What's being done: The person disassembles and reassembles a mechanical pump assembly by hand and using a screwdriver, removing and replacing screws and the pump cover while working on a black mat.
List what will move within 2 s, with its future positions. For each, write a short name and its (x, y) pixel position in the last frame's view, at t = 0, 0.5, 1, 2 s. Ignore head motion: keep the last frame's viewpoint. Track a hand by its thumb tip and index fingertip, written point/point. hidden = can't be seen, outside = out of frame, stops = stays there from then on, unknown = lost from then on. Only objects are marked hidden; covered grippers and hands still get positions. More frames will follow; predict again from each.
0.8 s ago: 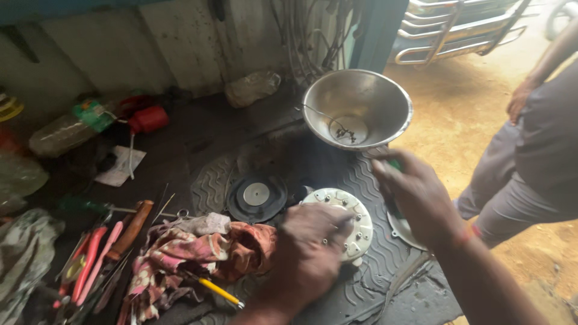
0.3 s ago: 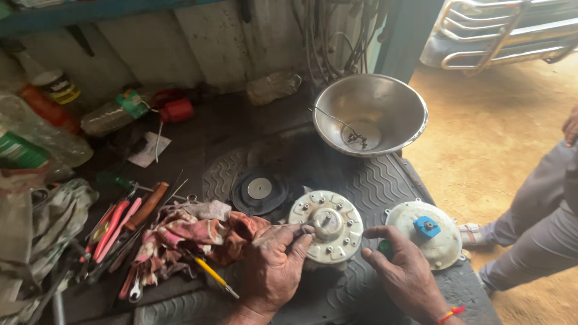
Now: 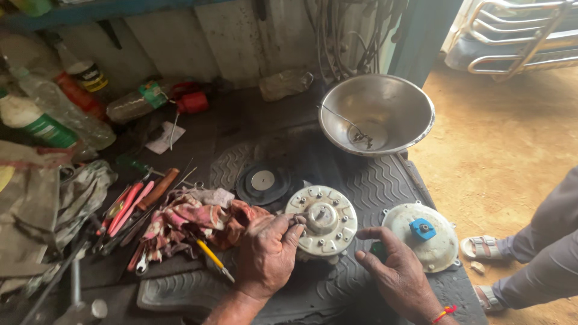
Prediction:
green-handled screwdriver: (378, 251) (386, 259) (346, 228) (321, 229)
left hand: (301, 227)/(299, 221) (305, 232)/(299, 224) (298, 240)/(294, 230) (297, 239)/(306, 216)
right hand: (359, 253)/(362, 236) (385, 236)/(381, 229) (333, 233)/(353, 214) (332, 192)/(337, 187)

